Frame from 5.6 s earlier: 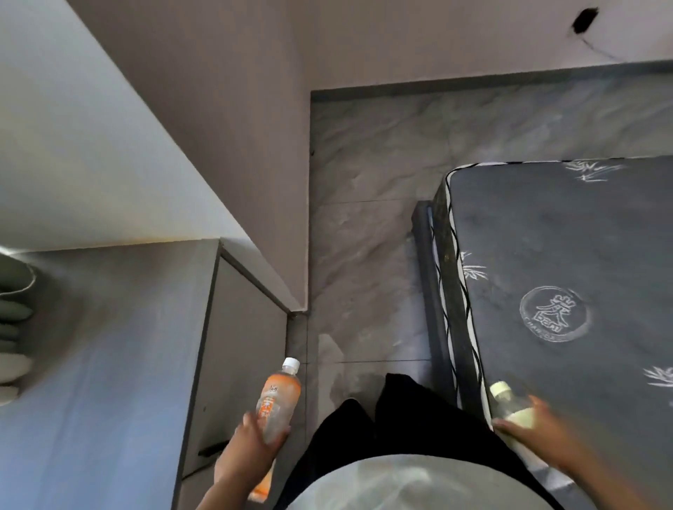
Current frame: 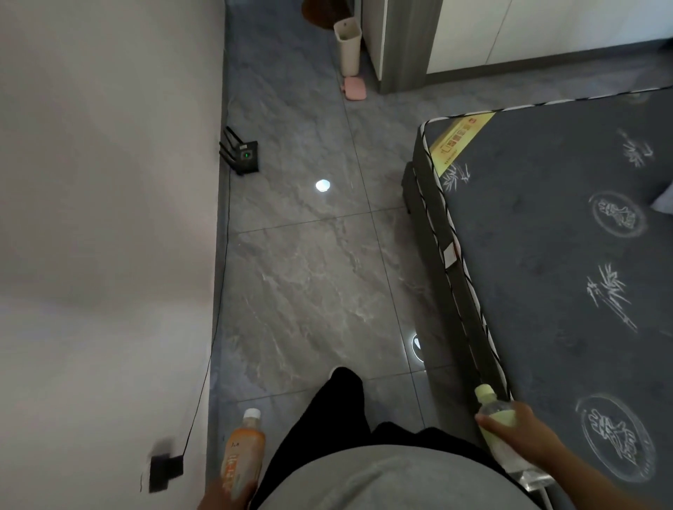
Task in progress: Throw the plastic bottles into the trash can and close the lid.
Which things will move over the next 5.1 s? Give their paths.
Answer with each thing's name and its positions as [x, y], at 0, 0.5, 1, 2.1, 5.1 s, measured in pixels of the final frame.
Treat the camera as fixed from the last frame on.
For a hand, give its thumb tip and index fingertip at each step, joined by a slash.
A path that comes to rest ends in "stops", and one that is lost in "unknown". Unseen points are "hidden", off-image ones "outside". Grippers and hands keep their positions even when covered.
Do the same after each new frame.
clear bottle with orange label: hidden [250, 313] hidden hidden outside
clear bottle with pale green label: hidden [482, 340] hidden hidden outside

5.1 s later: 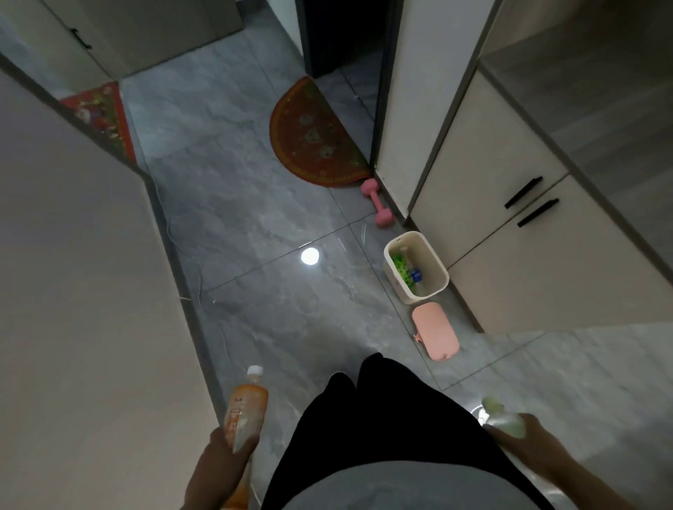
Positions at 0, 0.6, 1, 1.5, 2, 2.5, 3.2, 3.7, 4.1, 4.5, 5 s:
clear bottle with orange label: [242, 433] [241, 322] [261, 244] [344, 223] [406, 259] [418, 268] stops
clear bottle with pale green label: [517, 436] [469, 336] [427, 362] [390, 304] [400, 300] [409, 282] [409, 276] [413, 282] stops
left hand: [259, 435]/[231, 437] [257, 318]/[238, 325] [267, 240]/[261, 231] [345, 220]/[351, 205] [399, 252]/[415, 246] [415, 259]/[427, 258] [399, 250]/[407, 243] [398, 242]/[403, 235] [404, 237]/[402, 239] [408, 237]/[405, 236] [409, 238]/[407, 237]
right hand: [483, 431]/[510, 423] [442, 303]/[471, 305] [403, 314]/[438, 332] [383, 266]/[411, 282] [395, 277]/[415, 283] [403, 268]/[424, 268] [403, 266]/[416, 258] [422, 288]/[429, 287] [417, 310]/[422, 314] [413, 320]/[417, 323] [416, 321]/[417, 323]

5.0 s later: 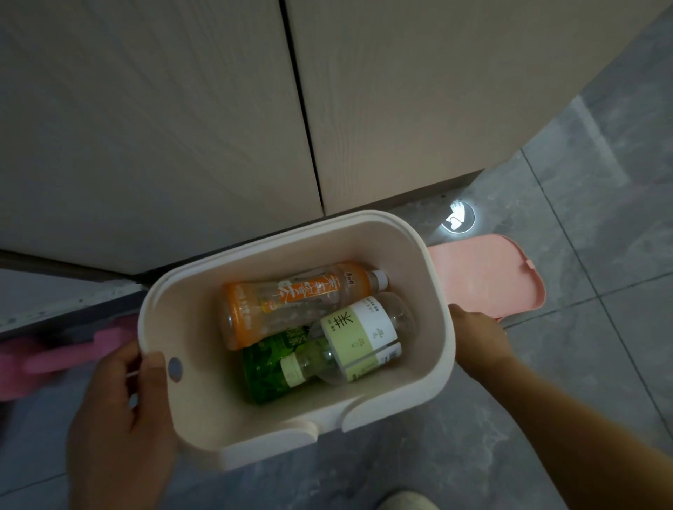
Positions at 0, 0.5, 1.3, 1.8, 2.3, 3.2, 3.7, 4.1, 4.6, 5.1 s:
pink trash can lid: [484, 279] [514, 271] [593, 304] hidden [309, 290] [289, 329] [289, 333] [289, 329] stops
left hand: [169, 342]/[171, 335] [156, 351]/[169, 356] [153, 353]/[162, 365] [158, 363]/[177, 372] [136, 352]/[161, 368] [156, 367]/[176, 369] [156, 378]/[166, 392] [158, 377]/[169, 379] [164, 384]/[174, 363] [120, 407]/[155, 394]
right hand: [445, 327]/[443, 323] [476, 319]/[477, 321] [585, 352]/[598, 321] unknown

